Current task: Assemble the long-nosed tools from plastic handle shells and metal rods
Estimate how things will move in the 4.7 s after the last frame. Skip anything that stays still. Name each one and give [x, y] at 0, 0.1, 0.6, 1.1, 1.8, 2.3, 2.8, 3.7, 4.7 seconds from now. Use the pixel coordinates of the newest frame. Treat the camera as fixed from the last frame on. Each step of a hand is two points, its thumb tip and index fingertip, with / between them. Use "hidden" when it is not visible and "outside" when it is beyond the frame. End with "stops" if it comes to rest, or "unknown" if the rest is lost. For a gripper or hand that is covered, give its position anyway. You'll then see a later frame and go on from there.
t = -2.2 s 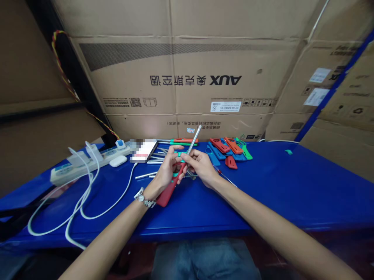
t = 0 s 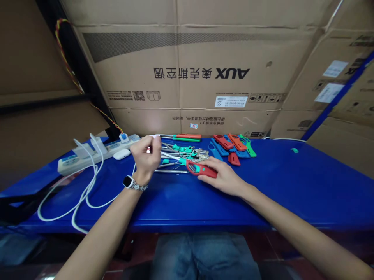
red long-nosed lighter: [194, 168] [192, 176] [191, 181] [193, 182] [193, 182] [193, 182] [199, 179] [189, 184] [189, 184]
purple-handled screwdriver: hidden hidden hidden [221, 166] [219, 171] [217, 152] [217, 152] [218, 152] [220, 154]
left hand: [163, 136]/[155, 155] [184, 154]/[173, 163] [203, 188]/[197, 178] [219, 169]/[216, 171] [208, 167]/[205, 170] [212, 173]/[209, 171] [207, 185]/[205, 182] [207, 170]/[204, 172] [206, 168]/[206, 172]
right hand: [199, 177]/[196, 165] [195, 184]/[191, 172] [212, 171]/[206, 165] [219, 165]/[222, 168] [212, 162]/[219, 166] [213, 149]/[219, 146] [213, 152]/[217, 151] [215, 149]/[222, 147] [218, 149]/[221, 149]

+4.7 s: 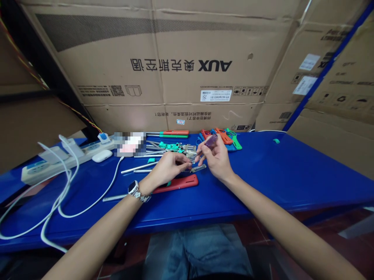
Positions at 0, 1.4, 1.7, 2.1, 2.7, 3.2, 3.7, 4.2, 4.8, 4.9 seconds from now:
red long-nosed lighter: [172, 185] [172, 185] [172, 185] [172, 185] [172, 185] [172, 185] [172, 185] [181, 179] stops
purple-handled screwdriver: [203, 149] [197, 155] [199, 158] [200, 156] [200, 154] [200, 152] [194, 152] [196, 154] stops
left hand: [193, 165]/[193, 168] [195, 160]/[194, 154] [203, 148]/[200, 148] [202, 146]/[198, 141] [203, 148]/[197, 145] [203, 149]/[200, 144] [187, 146]/[190, 149] [194, 186]/[190, 179] stops
right hand: [201, 145]/[206, 144] [189, 160]/[190, 158] [187, 160]/[190, 163] [188, 160]/[193, 159] [187, 160]/[199, 156] [189, 160]/[199, 157] [190, 159]/[198, 157] [188, 155]/[188, 142] [187, 148]/[199, 145] [191, 145]/[194, 144]

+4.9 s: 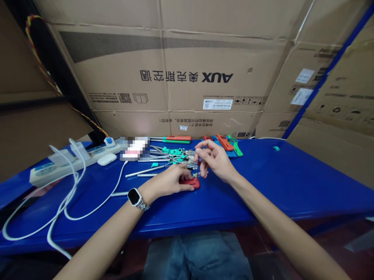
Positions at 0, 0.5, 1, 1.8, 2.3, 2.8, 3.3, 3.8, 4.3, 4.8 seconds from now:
red long-nosed lighter: [184, 184] [185, 183] [183, 182] [193, 165] [182, 136] [178, 137] [182, 136] [176, 136] stops
purple-handled screwdriver: [200, 159] [203, 160] [206, 152] [213, 174] stops
left hand: [197, 189]/[192, 185] [196, 188]/[193, 184] [191, 190]/[189, 182] [193, 168]/[195, 162] [179, 136]/[184, 134] [171, 136]/[175, 138] [180, 135]/[182, 135] [197, 151]/[202, 150] [198, 156]/[200, 153] [198, 148]/[200, 149]
right hand: [195, 151]/[197, 150] [189, 157]/[198, 156] [205, 152]/[205, 149] [196, 172]/[190, 162] [186, 137]/[185, 136] [185, 137]/[185, 134] [196, 137]/[195, 138] [203, 158]/[209, 156] [202, 157]/[210, 156] [209, 147]/[210, 138]

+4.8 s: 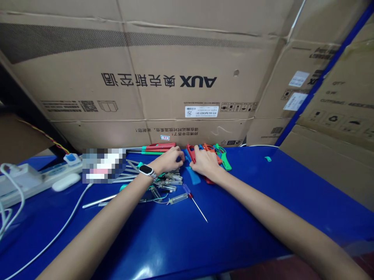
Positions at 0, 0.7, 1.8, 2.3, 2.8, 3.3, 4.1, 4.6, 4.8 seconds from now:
red handle shell half: [209, 151] [155, 209] [146, 209] [139, 197] [143, 223] [143, 226] stops
red handle shell half: hidden [154, 215] [150, 218] [144, 220] [161, 170] [155, 167] [150, 174] stops
left hand: [181, 162]/[183, 162] [150, 217]/[153, 195] [142, 209]/[147, 203] [128, 198]/[120, 211] [137, 213]/[119, 226] [139, 190]/[138, 193] [148, 171]/[148, 171] [148, 169]/[155, 163] [148, 170]/[156, 157]
right hand: [194, 161]/[196, 149] [166, 219]/[156, 202] [161, 199]/[158, 193] [161, 221]/[164, 209] [178, 172]/[175, 170] [170, 162]/[170, 165] [161, 175]/[160, 171] [159, 173]/[158, 176] [159, 172]/[160, 176]

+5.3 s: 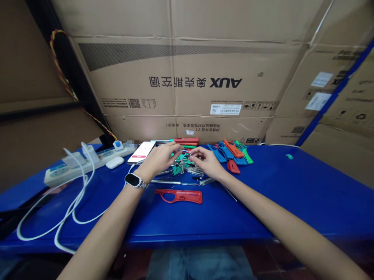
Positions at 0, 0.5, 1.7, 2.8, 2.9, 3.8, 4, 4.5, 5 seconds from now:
metal rod with wired gas tank: [176, 183] [176, 183] [173, 182] [177, 185] [178, 184] [177, 181] [178, 193] [177, 188] [179, 188]
left hand: [181, 152]/[184, 151] [178, 144]/[177, 152] [164, 180]/[166, 180] [177, 189]/[179, 188] [177, 191]/[180, 189] [176, 190]/[181, 190] [174, 196]/[181, 197] [173, 191]/[181, 192] [171, 192]/[182, 194]
right hand: [189, 157]/[189, 155] [176, 171]/[179, 172] [182, 187]/[190, 191] [183, 188]/[188, 190] [186, 190]/[185, 190] [182, 185]/[184, 185] [185, 193]/[184, 186] [185, 188]/[186, 184] [185, 188]/[184, 184]

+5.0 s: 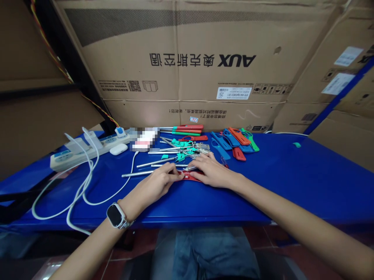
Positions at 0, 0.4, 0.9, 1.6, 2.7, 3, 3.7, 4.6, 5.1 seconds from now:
metal rod with wired gas tank: [183, 173] [183, 173] [184, 172] [185, 174] [178, 173] [175, 173] [171, 174] [171, 173] [174, 168]
left hand: [176, 177]/[187, 179] [179, 183]/[187, 179] [181, 181]/[186, 181] [181, 181]/[187, 177] [179, 172]/[181, 175] [173, 173]/[175, 177] [167, 175]/[171, 176] [169, 175]/[171, 179] [169, 172]/[173, 165]
right hand: [190, 174]/[188, 170] [190, 174]/[186, 168] [194, 173]/[187, 169] [194, 175]/[189, 175] [186, 169]/[184, 173] [188, 170]/[185, 173] [189, 169]/[187, 172] [189, 169]/[187, 172] [192, 164]/[190, 167]

